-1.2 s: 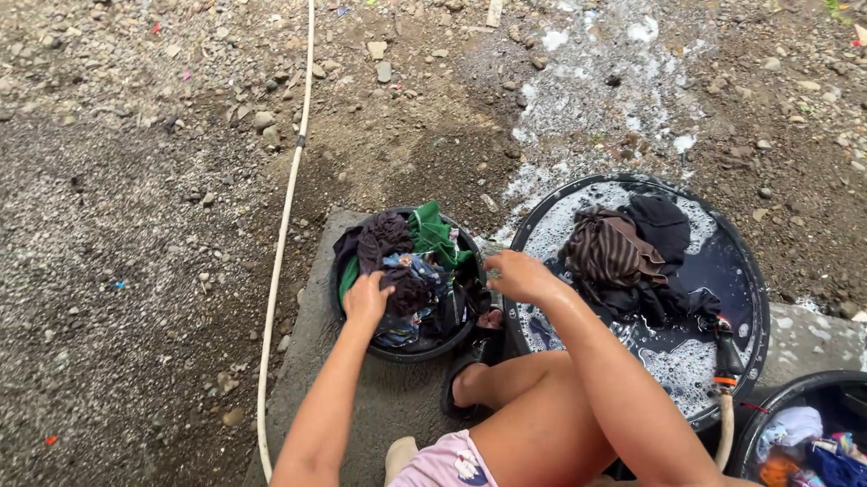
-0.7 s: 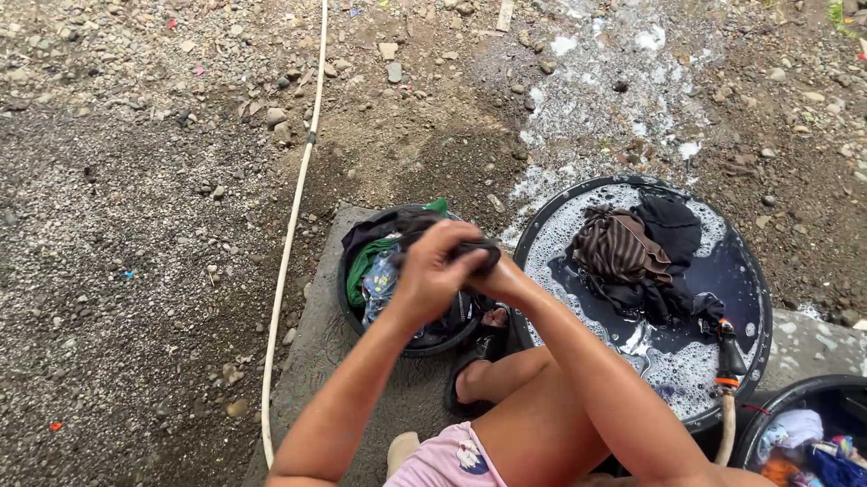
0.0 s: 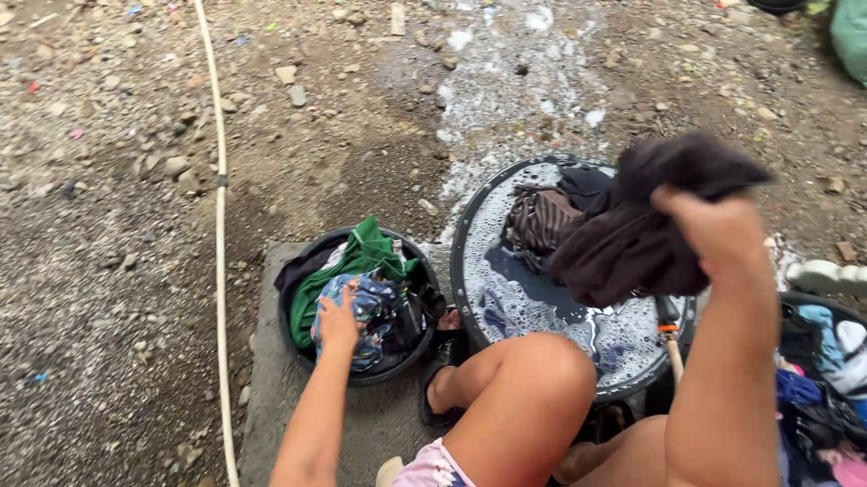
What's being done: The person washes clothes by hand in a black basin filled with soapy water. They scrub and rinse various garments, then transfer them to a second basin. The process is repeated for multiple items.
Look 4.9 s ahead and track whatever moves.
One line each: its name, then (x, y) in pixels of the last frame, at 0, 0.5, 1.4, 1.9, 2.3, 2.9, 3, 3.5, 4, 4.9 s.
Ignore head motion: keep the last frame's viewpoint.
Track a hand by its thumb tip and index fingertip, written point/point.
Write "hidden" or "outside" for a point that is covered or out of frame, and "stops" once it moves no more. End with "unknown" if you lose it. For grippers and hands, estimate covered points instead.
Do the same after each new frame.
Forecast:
dark brown garment: (643, 223) (611, 225) stops
blue patterned garment: (360, 306) (355, 306) (564, 187) (523, 208) (537, 219) (537, 219) (537, 219) (537, 219) (537, 219) (548, 228)
blue patterned garment: hidden hidden (366, 338) (364, 315) (365, 320) (598, 174) (669, 174) (657, 234) (649, 251) (645, 245)
green garment with white trim: (349, 265) (349, 265) (349, 265) (349, 265) (349, 265) (349, 265) (349, 265) (349, 271) (353, 283) (358, 281)
brown striped garment: (545, 221) (545, 221) (545, 221) (545, 221) (545, 221) (545, 221) (545, 221) (545, 221) (545, 221) (610, 156)
black garment: (588, 189) (588, 189) (588, 189) (588, 189) (588, 189) (588, 189) (588, 189) (588, 189) (588, 189) (626, 185)
left hand: (363, 326)/(343, 287) (336, 280)/(333, 277) (361, 294)/(345, 270) (353, 320)/(339, 281) (347, 293)/(344, 281) (401, 231)/(395, 207) (398, 251)/(381, 224) (385, 284)/(369, 245) (380, 297)/(359, 270) (531, 267)/(553, 231)
right hand: (659, 195)/(675, 163) (518, 261)/(512, 235) (590, 178)/(600, 145) (539, 241)/(542, 217) (464, 289)/(448, 255) (615, 184)/(641, 138) (732, 146)/(762, 109) (659, 248)/(684, 212) (618, 272)/(622, 259) (596, 279)/(594, 245)

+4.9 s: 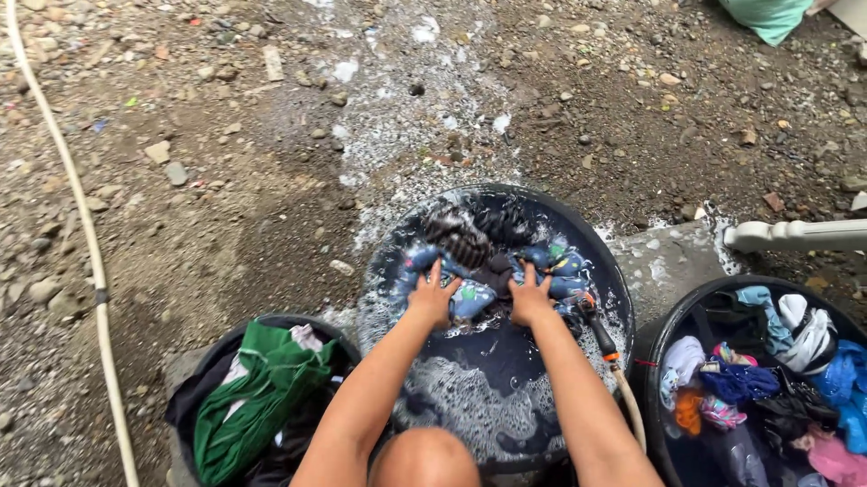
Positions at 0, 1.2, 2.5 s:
blue patterned garment: (450, 283) hidden (458, 243)
blue patterned garment: (555, 271) hidden (532, 266)
left hand: (445, 325)/(461, 279) (456, 304)/(447, 285) (449, 325)/(465, 296)
right hand: (516, 317)/(507, 279) (502, 331)/(506, 312) (488, 321)/(493, 292)

